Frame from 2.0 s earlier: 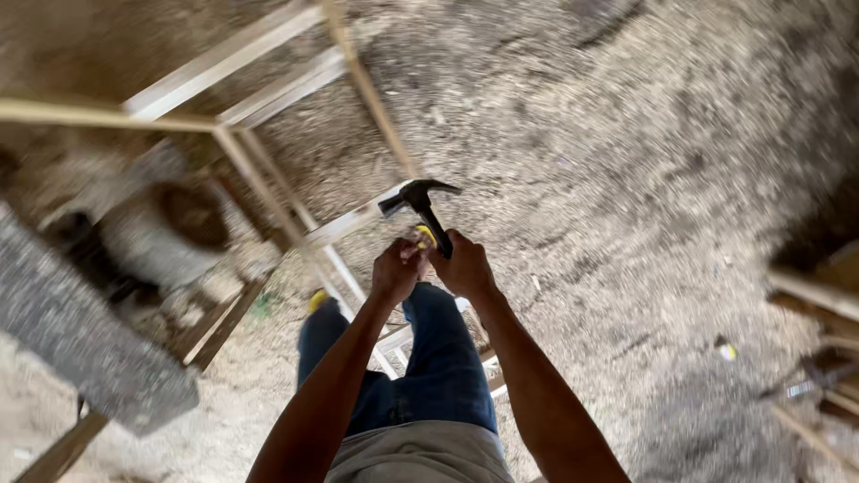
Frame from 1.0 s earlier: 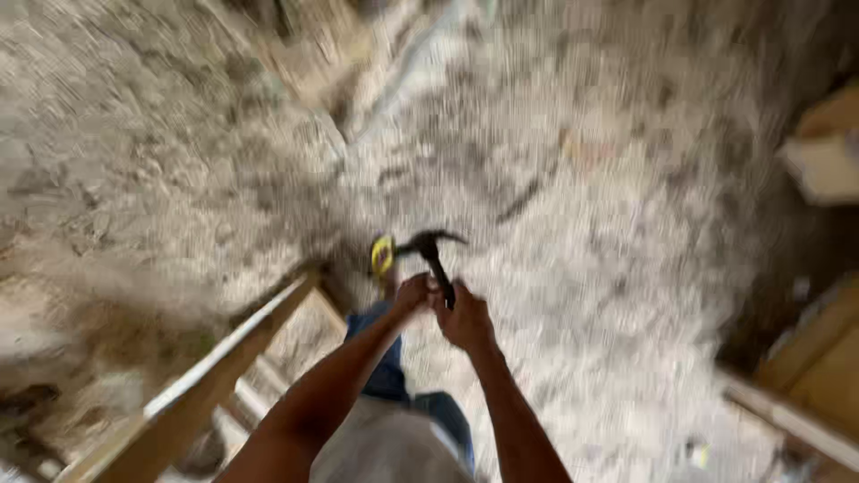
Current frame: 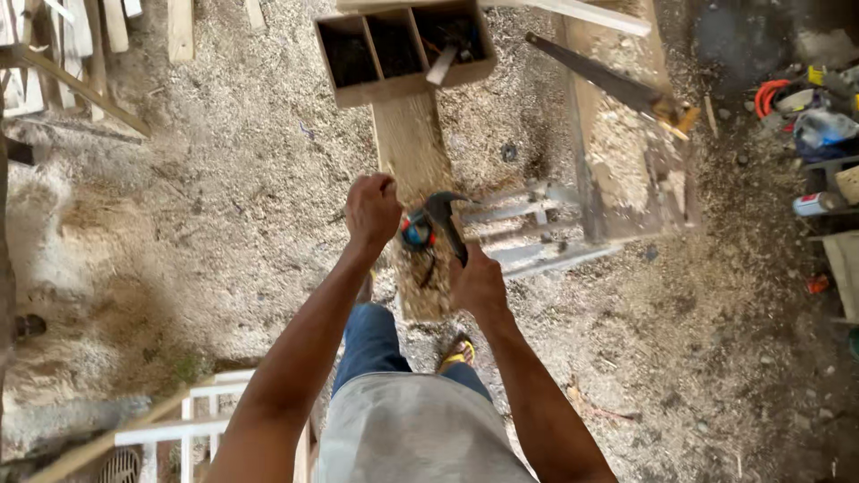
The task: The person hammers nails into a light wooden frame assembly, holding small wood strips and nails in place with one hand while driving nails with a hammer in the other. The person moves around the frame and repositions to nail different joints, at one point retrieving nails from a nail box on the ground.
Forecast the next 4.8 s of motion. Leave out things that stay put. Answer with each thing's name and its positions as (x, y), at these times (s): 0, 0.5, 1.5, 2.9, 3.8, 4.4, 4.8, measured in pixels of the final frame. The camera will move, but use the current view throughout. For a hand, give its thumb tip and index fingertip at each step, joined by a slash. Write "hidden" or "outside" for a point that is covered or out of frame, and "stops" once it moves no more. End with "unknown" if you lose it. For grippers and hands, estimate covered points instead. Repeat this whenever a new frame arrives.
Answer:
black claw hammer: (454, 237) (410, 160) (433, 162) outside outside outside outside
left hand: (392, 182)/(393, 179) (402, 75)/(394, 71) (389, 76)/(385, 79) outside outside outside outside
right hand: (449, 258)/(462, 254) (409, 177)/(421, 180) (430, 180)/(444, 184) outside outside outside outside

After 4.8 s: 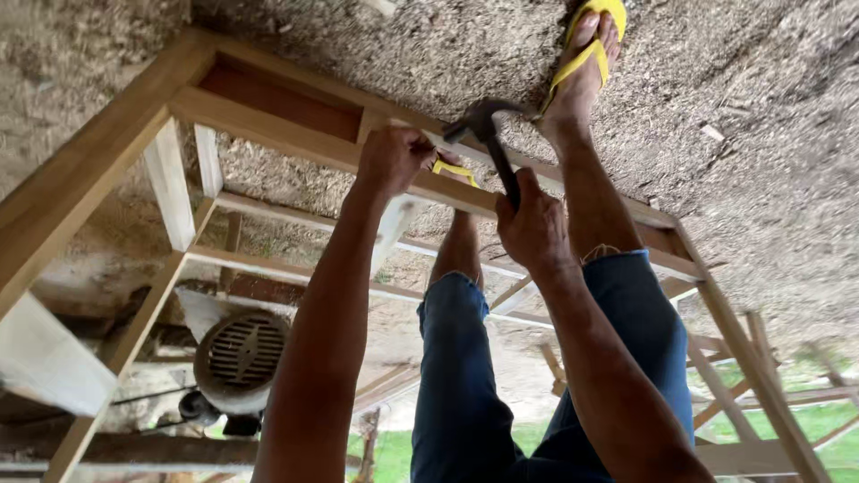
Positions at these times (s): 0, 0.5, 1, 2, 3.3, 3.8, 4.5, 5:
black claw hammer: (501, 164) (489, 160) (502, 145) (590, 102) (476, 168) (483, 163) (536, 134) (576, 106)
thin metal nail: hidden (425, 161) (422, 167) (421, 167) (422, 183) stops
left hand: (433, 153)/(427, 152) (427, 170)/(424, 168) (426, 173)/(423, 173) (424, 176)/(420, 176) (405, 206)/(403, 202) (407, 206)/(400, 205) (407, 203)/(402, 196) (410, 200)/(401, 194)
right hand: (501, 195)/(515, 186) (495, 195)/(509, 187) (515, 183)/(521, 176) (561, 155)/(574, 147) (489, 207)/(498, 194) (499, 205)/(505, 190) (531, 182)/(542, 160) (557, 167)/(572, 145)

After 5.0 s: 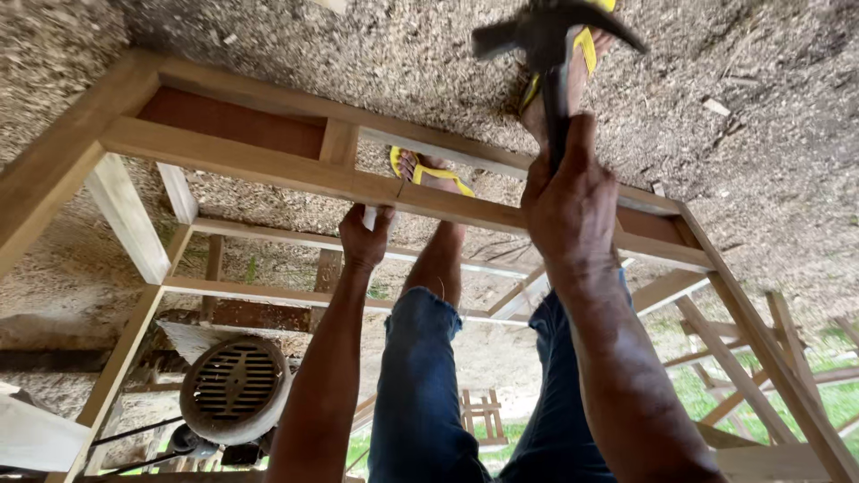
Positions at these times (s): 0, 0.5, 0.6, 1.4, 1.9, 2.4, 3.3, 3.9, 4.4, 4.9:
black claw hammer: (554, 91) (627, 67) (447, 182) (696, 76) (593, 85) (445, 179) (445, 170) (429, 182) (436, 164) (652, 28)
left hand: (391, 206)/(382, 200) (392, 205)/(383, 201) (391, 204)/(383, 200) (392, 201)/(384, 193) (392, 198)/(379, 196) (393, 197)/(381, 190) (393, 200)/(382, 190) (397, 201)/(387, 191) (373, 184)/(338, 184) (541, 101)/(497, 93)
right hand: (539, 162)/(555, 135) (531, 150)/(569, 126) (484, 195)/(496, 168) (595, 131)/(617, 99) (548, 161)/(565, 129) (507, 184)/(511, 172) (482, 193)/(484, 165) (457, 209)/(464, 181) (453, 208)/(460, 176) (665, 170)/(717, 83)

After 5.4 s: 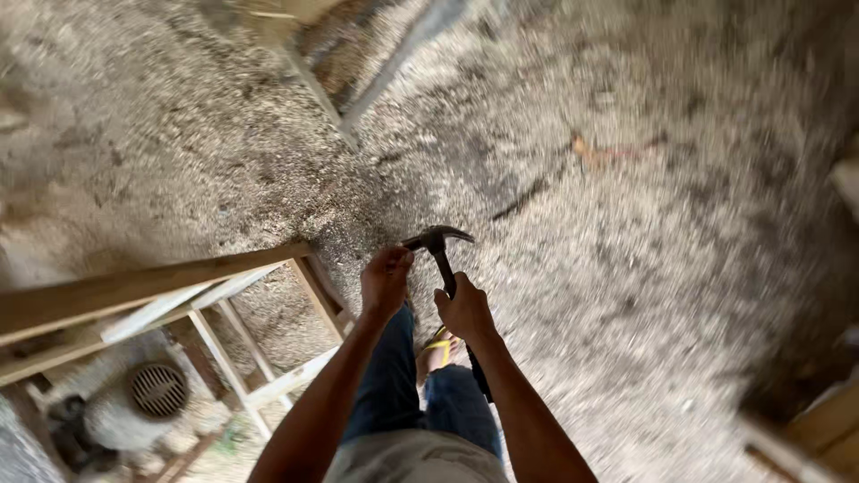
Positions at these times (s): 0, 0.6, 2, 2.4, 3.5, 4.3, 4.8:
black claw hammer: (447, 275) (446, 136) outside outside outside stops
left hand: (409, 256)/(407, 254) (314, 103)/(319, 110) outside outside outside outside outside
right hand: (438, 293)/(453, 290) (442, 154)/(460, 154) outside outside outside stops

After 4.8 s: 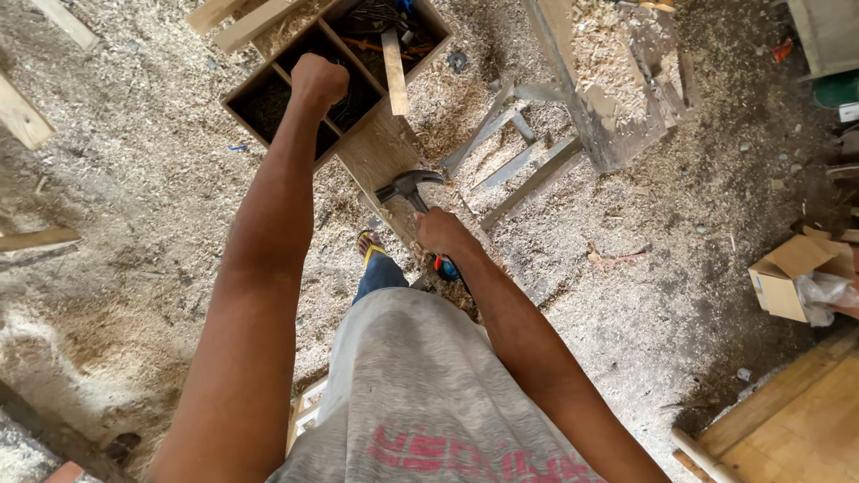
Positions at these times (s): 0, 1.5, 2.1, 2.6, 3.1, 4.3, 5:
black claw hammer: (420, 205) (464, 467) outside outside outside outside (439, 459)
light wooden frame assembly: (306, 409) (306, 409) (306, 409) (306, 409) (306, 409) (400, 455) (405, 442)
left hand: (348, 74)/(338, 83) (477, 461)/(482, 455) outside outside outside outside outside
right hand: (416, 212)/(431, 230) (483, 472)/(481, 460) outside outside outside (444, 482)/outside (445, 457)/(438, 455)

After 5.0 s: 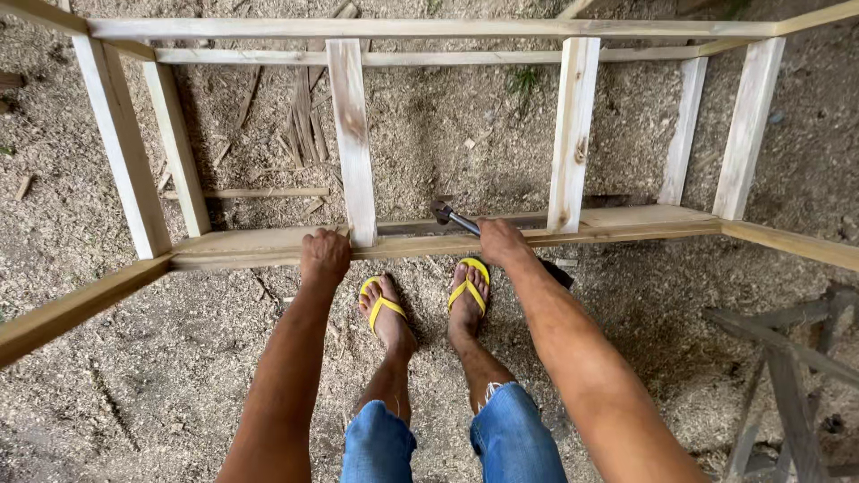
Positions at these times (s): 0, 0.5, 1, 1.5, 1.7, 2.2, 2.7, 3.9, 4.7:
black claw hammer: (471, 227) (462, 305) (441, 372) (442, 365) (442, 366) (404, 382) (377, 318) (382, 148) (409, 155)
light wooden frame assembly: (450, 148) (444, 221) (431, 279) (432, 282) (433, 283) (429, 290) stops
left hand: (344, 246)/(335, 246) (351, 324)/(343, 320) (328, 375)/(320, 367) (329, 403)/(312, 379) (313, 405)/(306, 385) (274, 422)/(287, 401) (284, 347)/(292, 336) (346, 184)/(345, 184) (356, 198)/(354, 198)
right hand: (482, 245)/(474, 226) (468, 315)/(463, 309) (434, 382)/(438, 360) (450, 390)/(452, 368) (439, 390)/(448, 369) (388, 401)/(405, 387) (362, 343)/(380, 325) (393, 171)/(398, 157) (406, 168)/(414, 162)

